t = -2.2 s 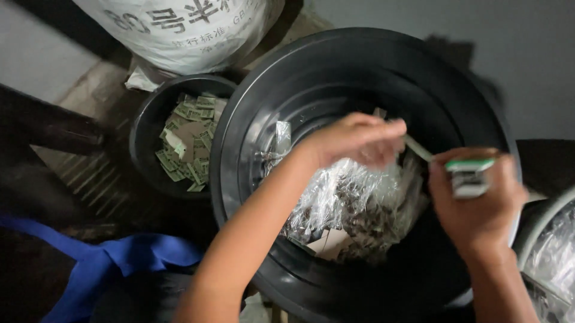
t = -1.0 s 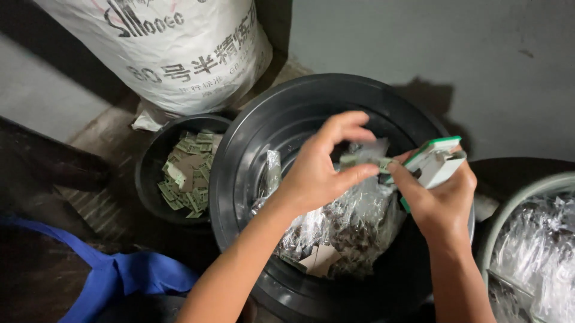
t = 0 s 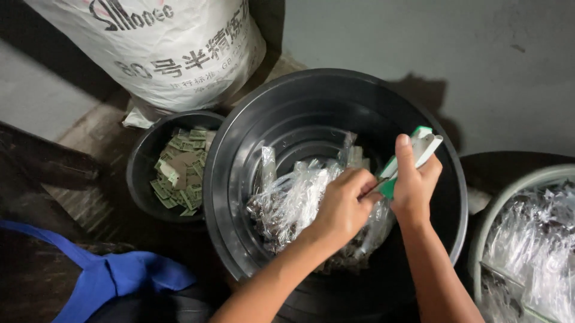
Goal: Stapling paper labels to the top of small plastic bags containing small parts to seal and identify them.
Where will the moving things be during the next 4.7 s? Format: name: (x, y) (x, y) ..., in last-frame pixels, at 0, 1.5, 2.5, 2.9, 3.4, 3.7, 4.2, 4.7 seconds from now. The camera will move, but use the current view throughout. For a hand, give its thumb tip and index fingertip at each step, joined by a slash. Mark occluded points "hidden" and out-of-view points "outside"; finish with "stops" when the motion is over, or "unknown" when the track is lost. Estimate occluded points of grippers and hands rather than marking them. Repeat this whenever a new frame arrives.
green and white stapler: (406, 161) outside outside outside outside outside outside outside
green paper label: (374, 188) (310, 190) stops
clear plastic bag of small parts: (376, 220) (307, 221) stops
left hand: (381, 191)/(372, 184) outside outside outside outside outside outside outside
right hand: (405, 141)/(404, 157) outside outside outside outside outside outside outside

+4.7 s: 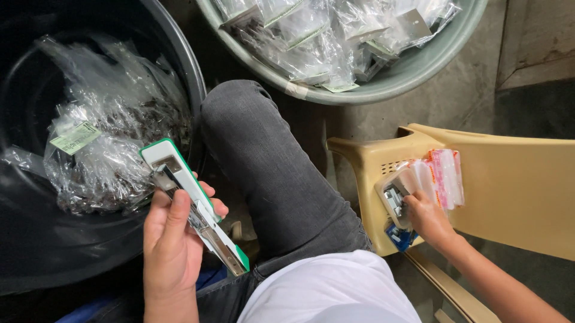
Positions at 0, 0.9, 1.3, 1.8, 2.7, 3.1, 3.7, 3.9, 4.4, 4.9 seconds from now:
green and white stapler: (193, 208) (191, 209) (192, 207) (191, 208) (205, 169) (184, 184) (197, 216) (195, 217) (193, 222) outside
strip of staples: hidden hidden hidden (401, 191) (379, 146) (241, 161) (188, 204) (187, 206) (190, 202) hidden
clear plastic bag of small parts: (90, 167) (90, 167) (90, 167) (90, 167) (90, 167) (90, 167) (90, 167) (90, 167) (90, 167) (83, 151)
left hand: (180, 194)/(193, 180) (178, 194)/(190, 182) (179, 193)/(190, 182) (177, 194)/(189, 180) (221, 183)/(213, 188) (189, 190)/(185, 201) (201, 227)/(198, 176) (200, 229)/(199, 175) (199, 222)/(200, 174) outside
right hand: (410, 210)/(408, 205) (418, 206)/(419, 204) (400, 213)/(401, 209) (398, 207)/(404, 206) (395, 157)/(386, 145) (261, 154)/(247, 145) (197, 189)/(179, 188) (196, 193)/(179, 191) (203, 192)/(172, 181) (23, 137)/(50, 165)

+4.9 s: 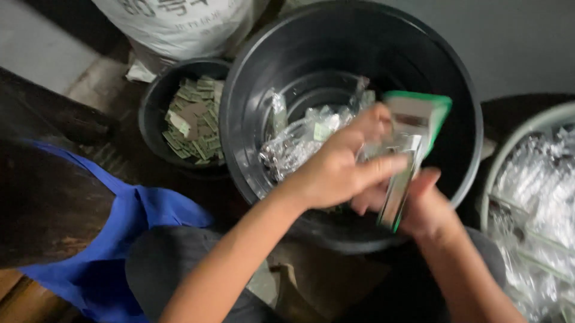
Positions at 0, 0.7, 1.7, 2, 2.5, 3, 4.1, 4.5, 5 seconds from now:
green and white stapler: (409, 144) (503, 67) (454, 87) (482, 85) (456, 75) (490, 73) (448, 88) (440, 94) (438, 91)
green paper label: (323, 132) (349, 110) (402, 76) (404, 98) (387, 82) (433, 63) (404, 83) (398, 89) (388, 83)
clear plastic bag of small parts: (332, 153) (347, 140) (394, 112) (397, 130) (380, 115) (419, 89) (387, 115) (379, 122) (378, 117)
clear plastic bag of small parts: hidden hidden hidden hidden hidden (317, 139) (384, 74) (378, 114) (375, 114)
left hand: (402, 164)/(419, 129) (337, 116)/(337, 111) (387, 89)/(400, 79) (398, 105)/(394, 95) (383, 93)/(380, 92) (320, 112)/(323, 118) (389, 100)/(366, 79) (382, 85)/(386, 87) (370, 96)/(369, 92)
right hand: (430, 182)/(363, 171) (486, 54)/(489, 63) (418, 87)/(443, 73) (477, 62)/(471, 72) (428, 68)/(430, 73) (453, 68)/(477, 48) (411, 90)/(436, 82) (400, 100)/(422, 96) (403, 90)/(421, 85)

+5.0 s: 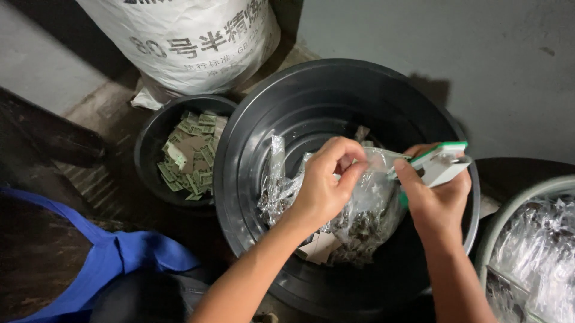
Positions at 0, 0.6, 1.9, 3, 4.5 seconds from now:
green and white stapler: (435, 167) (408, 163) (456, 163) (433, 168) (434, 166)
green paper label: (385, 157) (378, 192) (408, 143) (376, 155) (363, 170)
clear plastic bag of small parts: (373, 193) (378, 224) (378, 163) (371, 184) (361, 201)
clear plastic bag of small parts: (370, 184) (376, 224) (375, 165) (370, 186) (359, 201)
clear plastic bag of small parts: (277, 160) (277, 160) (263, 143) (356, 115) (357, 196)
left hand: (366, 165)/(366, 162) (385, 194)/(376, 190) (284, 137)/(276, 147) (352, 120)/(343, 130) (366, 175)/(364, 170)
right hand: (400, 160)/(418, 158) (399, 139)/(402, 160) (423, 157)/(439, 156) (399, 164)/(410, 161) (404, 160)/(419, 153)

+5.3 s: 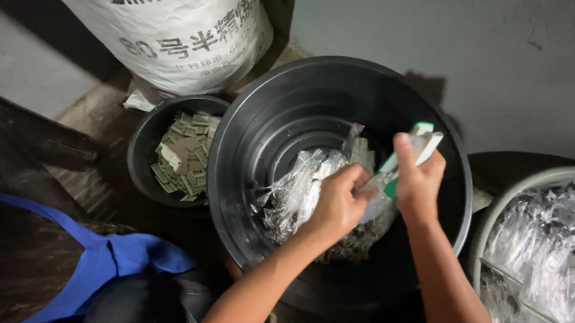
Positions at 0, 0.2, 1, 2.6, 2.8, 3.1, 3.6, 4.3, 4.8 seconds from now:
green and white stapler: (410, 158) (403, 158) (381, 169) hidden hidden outside (523, 192) (426, 170) (500, 161)
green paper label: (370, 187) (371, 186) (349, 151) hidden hidden hidden hidden hidden hidden
clear plastic bag of small parts: (376, 210) (376, 214) (352, 181) hidden hidden hidden hidden hidden hidden
clear plastic bag of small parts: (374, 211) (374, 214) (352, 181) hidden hidden hidden hidden hidden hidden
clear plastic bag of small parts: (374, 208) (374, 213) (350, 177) hidden hidden hidden hidden hidden hidden
green paper label: hidden hidden hidden hidden hidden hidden hidden (383, 158) (439, 142)
left hand: (378, 192)/(367, 187) (383, 195)/(370, 188) (358, 182)/(333, 145) (321, 242)/(326, 232) (322, 244)/(326, 231) (295, 235)/(302, 221) (324, 231)/(327, 230) (370, 141)/(373, 141) (359, 174)/(355, 177)
right hand: (405, 136)/(405, 152) (397, 136)/(402, 152) (366, 173)/(380, 164) unknown

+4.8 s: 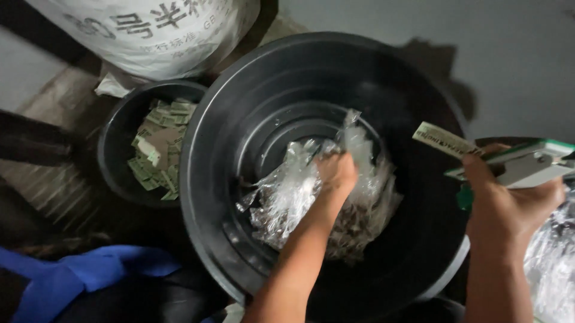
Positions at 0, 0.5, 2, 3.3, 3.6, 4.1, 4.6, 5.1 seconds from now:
green and white stapler: (517, 167) (492, 165) (492, 175) (449, 162) (474, 159) (446, 151) (419, 159) (427, 170)
green paper label: (444, 141) (433, 153) (397, 172) (394, 148) (414, 137) (388, 139) (378, 152) (366, 167)
clear plastic bag of small parts: hidden (347, 152) (373, 229) (367, 196) (394, 159) (377, 166) (363, 179) (361, 194)
clear plastic bag of small parts: hidden hidden hidden hidden hidden (309, 137) (359, 131) (359, 120)
left hand: (353, 166)/(348, 169) (346, 152)/(338, 153) (397, 180)/(405, 164) (397, 163)/(388, 156) (313, 137)/(306, 143) (313, 123)/(302, 129) (362, 156)/(349, 149) (356, 142)/(344, 136)
right hand: (467, 154)/(488, 151) (454, 162)/(481, 151) (457, 157)/(476, 157) (411, 156)/(420, 140) (435, 147)/(457, 138) (408, 148)/(432, 148) (384, 157)/(405, 151) (377, 173)/(400, 165)

